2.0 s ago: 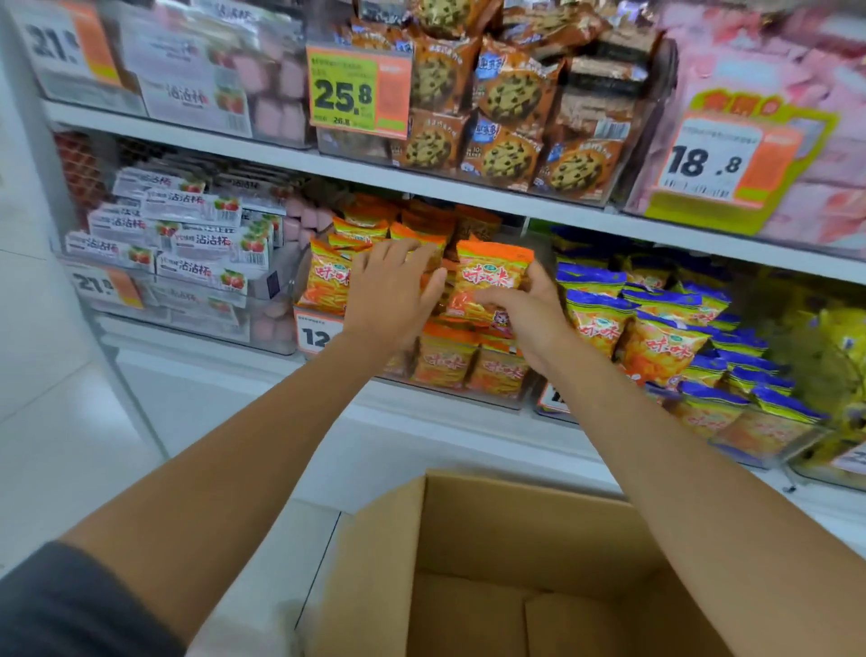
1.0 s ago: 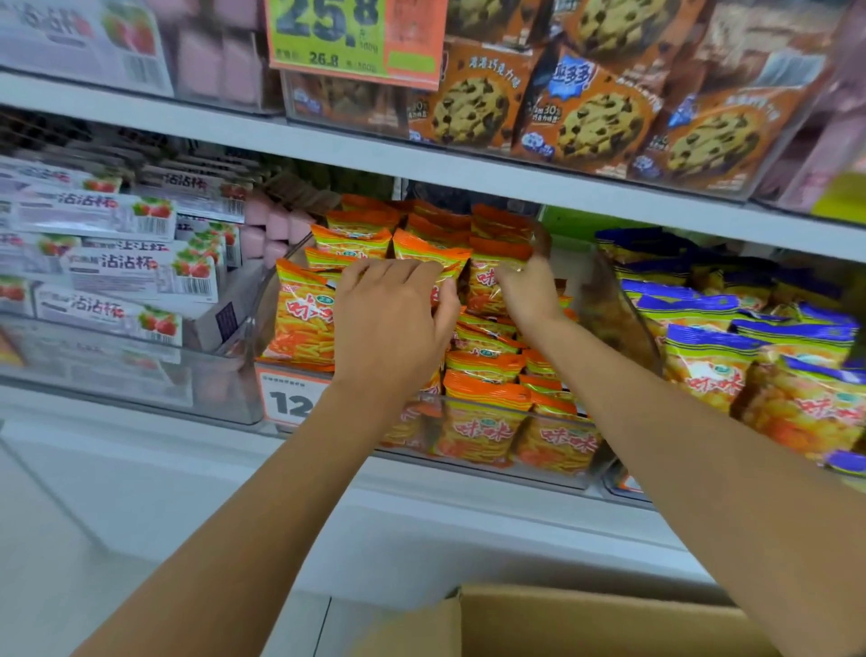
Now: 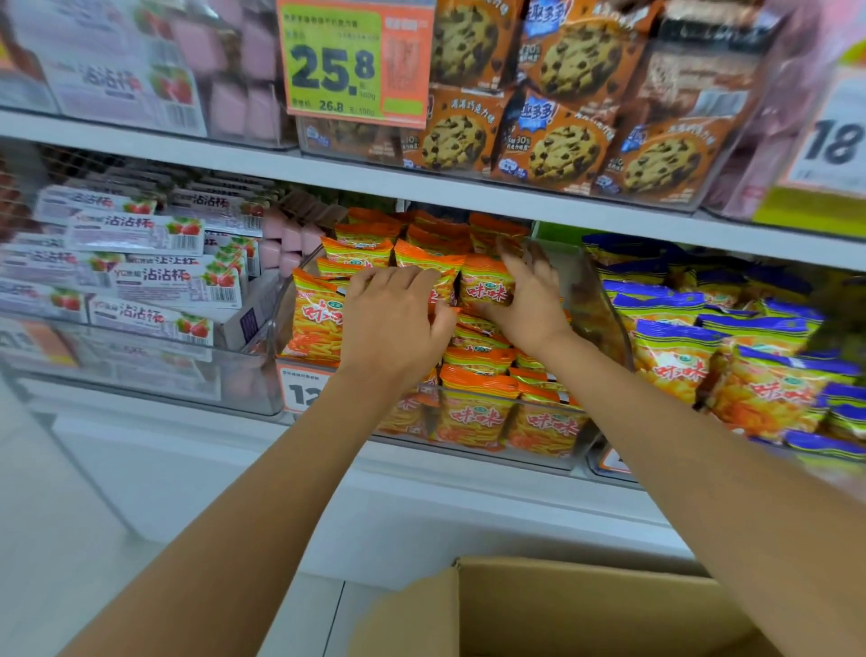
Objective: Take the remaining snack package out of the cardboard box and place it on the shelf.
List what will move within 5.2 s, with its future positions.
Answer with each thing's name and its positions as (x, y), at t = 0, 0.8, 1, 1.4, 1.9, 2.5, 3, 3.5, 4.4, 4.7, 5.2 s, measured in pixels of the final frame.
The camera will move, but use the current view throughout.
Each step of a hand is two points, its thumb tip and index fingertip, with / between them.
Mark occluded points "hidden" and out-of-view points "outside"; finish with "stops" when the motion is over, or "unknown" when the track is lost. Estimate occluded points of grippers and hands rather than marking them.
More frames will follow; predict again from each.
orange snack packet: hidden outside outside outside outside outside outside outside outside outside (577, 394)
orange snack packet: hidden hidden hidden hidden outside outside outside outside outside outside (585, 343)
left hand: (442, 299)/(435, 280) outside outside outside outside outside outside outside outside outside/(590, 609) (582, 370)/(500, 309)
right hand: (477, 301)/(502, 239) outside outside outside outside outside outside outside outside outside/(628, 612) (547, 418)/(567, 328)

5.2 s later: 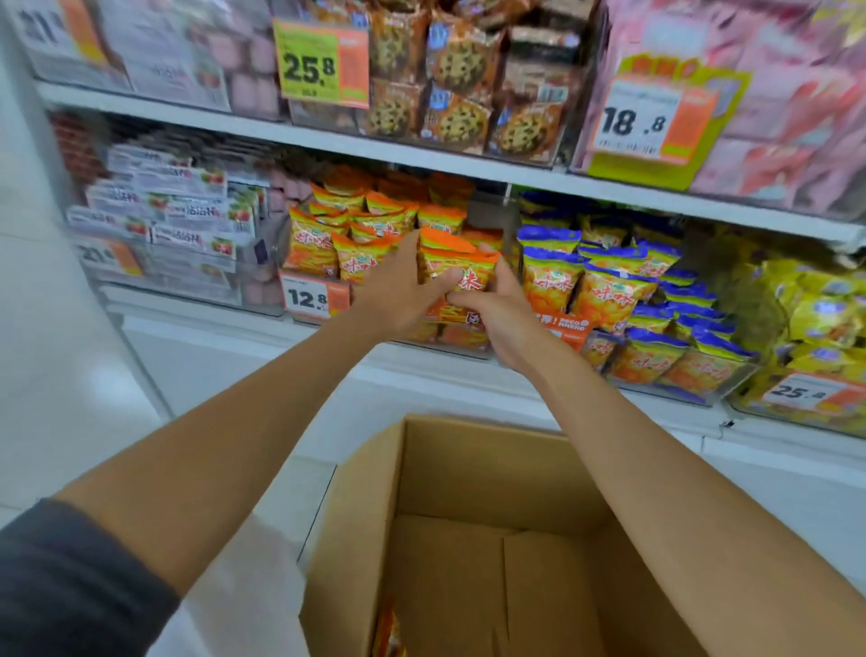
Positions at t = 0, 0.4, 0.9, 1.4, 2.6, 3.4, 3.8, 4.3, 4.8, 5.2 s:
orange snack packet: (456, 282) (448, 243) (427, 249) (436, 249) (434, 242) stops
orange snack packet: (448, 244) (435, 210) hidden hidden hidden hidden hidden hidden hidden hidden
orange snack packet: (387, 633) (387, 633) (387, 633) (387, 633) (387, 633) (387, 633) (387, 633) (411, 632) (495, 577) (496, 554)
left hand: (463, 269)/(425, 236) (428, 238)/(405, 202) (405, 238)/(391, 228) (387, 248)/(390, 234) (390, 251)/(393, 236) (461, 406)/(458, 402) (478, 570)/(457, 569) (405, 636)/(414, 612) (479, 546)/(474, 553) (493, 558)/(483, 557)
right hand: (442, 300)/(468, 249) (439, 250)/(461, 220) (420, 251)/(438, 200) (430, 250)/(445, 221) (427, 245)/(442, 210) (505, 415)/(498, 407) (530, 567)/(526, 564) (520, 603)/(516, 599) (502, 593)/(497, 569) (508, 552)/(502, 549)

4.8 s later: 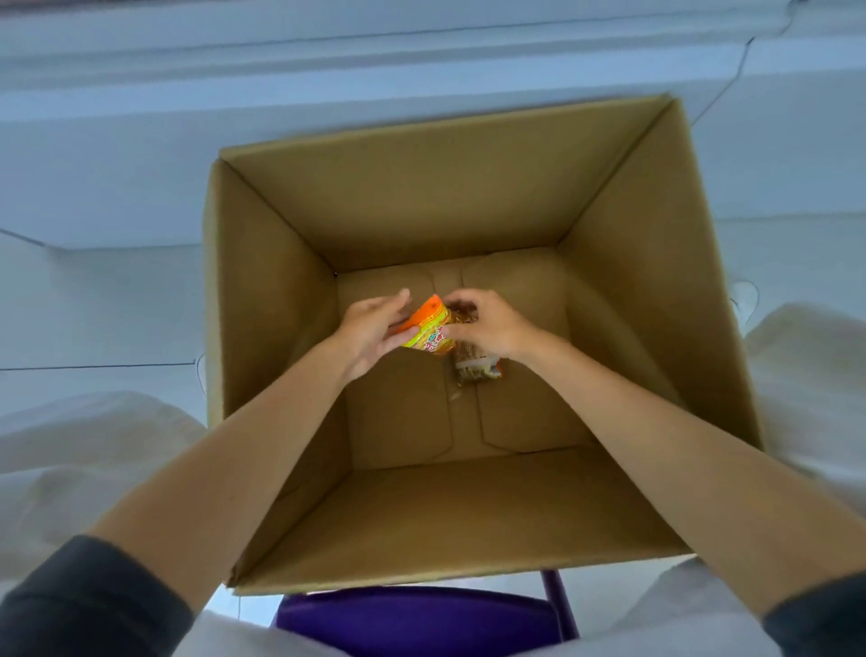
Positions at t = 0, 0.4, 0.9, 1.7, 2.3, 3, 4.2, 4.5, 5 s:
orange snack packet: (428, 326) (423, 305) (406, 326) (391, 266) (369, 237) (133, 112) hidden hidden hidden
orange snack packet: (476, 362) (476, 362) (471, 361) (433, 295) (421, 232) (143, 149) outside outside outside
left hand: (409, 298)/(410, 303) (424, 308)/(420, 305) (411, 328)/(399, 322) (431, 265)/(404, 251) (377, 191)/(403, 210) (174, 21)/(266, 101) outside outside outside
right hand: (443, 337)/(439, 313) (441, 297)/(439, 293) (480, 372)/(481, 339) (446, 259)/(462, 270) (432, 249)/(423, 212) (185, 51)/(204, 34) outside outside outside

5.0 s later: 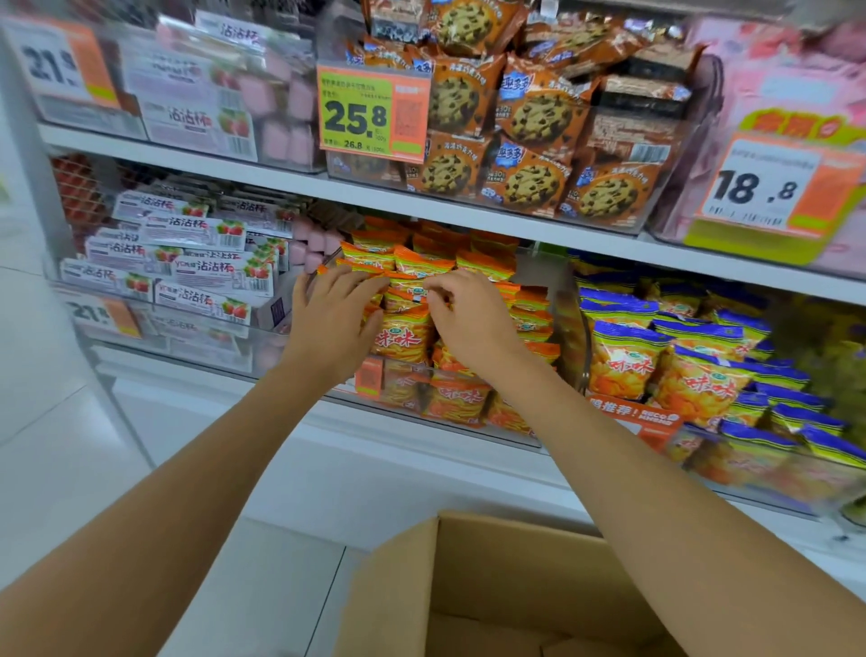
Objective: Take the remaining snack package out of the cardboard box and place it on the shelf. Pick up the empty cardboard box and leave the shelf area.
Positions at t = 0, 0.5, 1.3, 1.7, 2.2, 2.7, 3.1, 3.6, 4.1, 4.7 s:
open cardboard box: (521, 603) (521, 603) (521, 603) (521, 603) (521, 603) (521, 603) (521, 603) (521, 603) (521, 603) outside
orange snack packet: (453, 358) (453, 358) (460, 341) (463, 344) (468, 345) (468, 345) (468, 345) (468, 345) hidden hidden
left hand: (380, 307)/(385, 281) (393, 330)/(392, 318) (408, 317)/(409, 304) (413, 325)/(406, 276) (416, 332)/(409, 275) (467, 419)/(452, 384) (466, 646)/(403, 590) outside/(402, 627) outside outside
right hand: (429, 293)/(420, 282) (431, 295)/(423, 289) (452, 339)/(447, 296) (460, 337)/(456, 290) (464, 331)/(458, 302) (529, 433)/(517, 406) outside outside outside outside

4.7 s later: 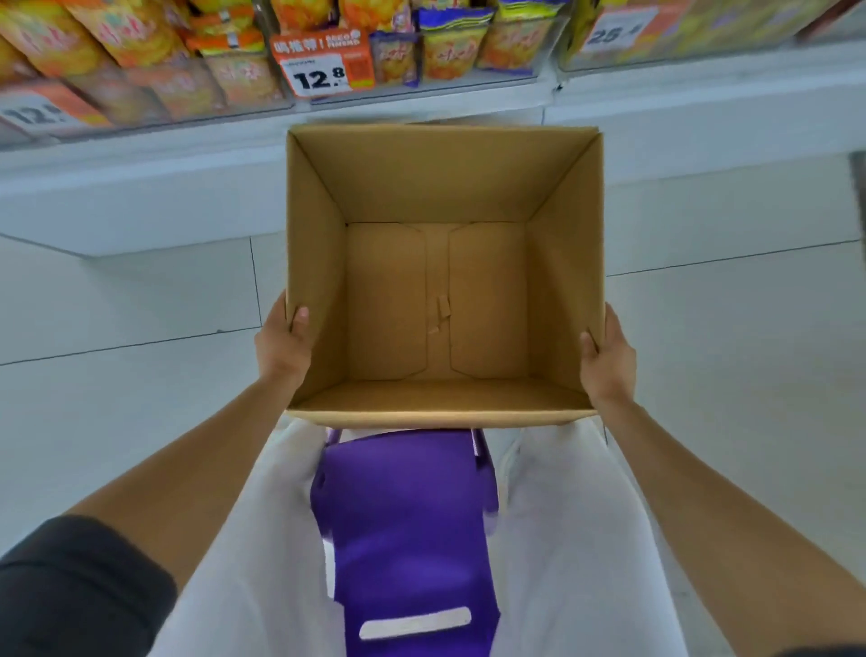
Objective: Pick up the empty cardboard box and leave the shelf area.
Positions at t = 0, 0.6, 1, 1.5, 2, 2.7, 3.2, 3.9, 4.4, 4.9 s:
open cardboard box: (442, 282) (663, 315) outside outside outside outside outside outside outside outside
left hand: (298, 308)/(298, 297) (553, 237)/(531, 220) outside outside outside outside outside outside outside outside
right hand: (590, 332)/(606, 305) outside outside outside outside outside outside outside outside outside

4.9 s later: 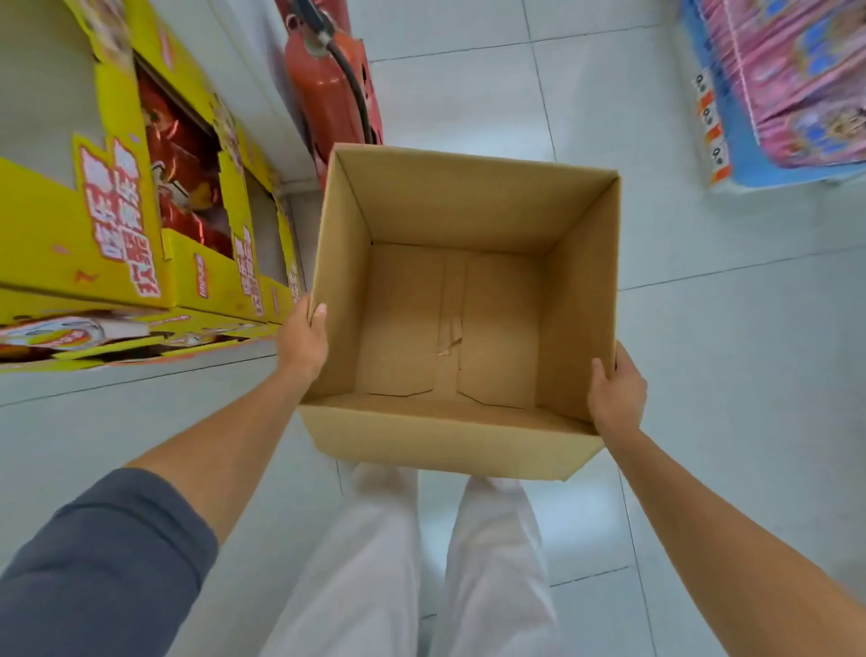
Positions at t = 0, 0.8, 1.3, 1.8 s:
open cardboard box: (457, 318) (414, 278) (406, 270) (409, 270)
right hand: (604, 360)/(601, 341) (518, 290)/(521, 279) (511, 289)/(518, 274) (510, 292)/(520, 275)

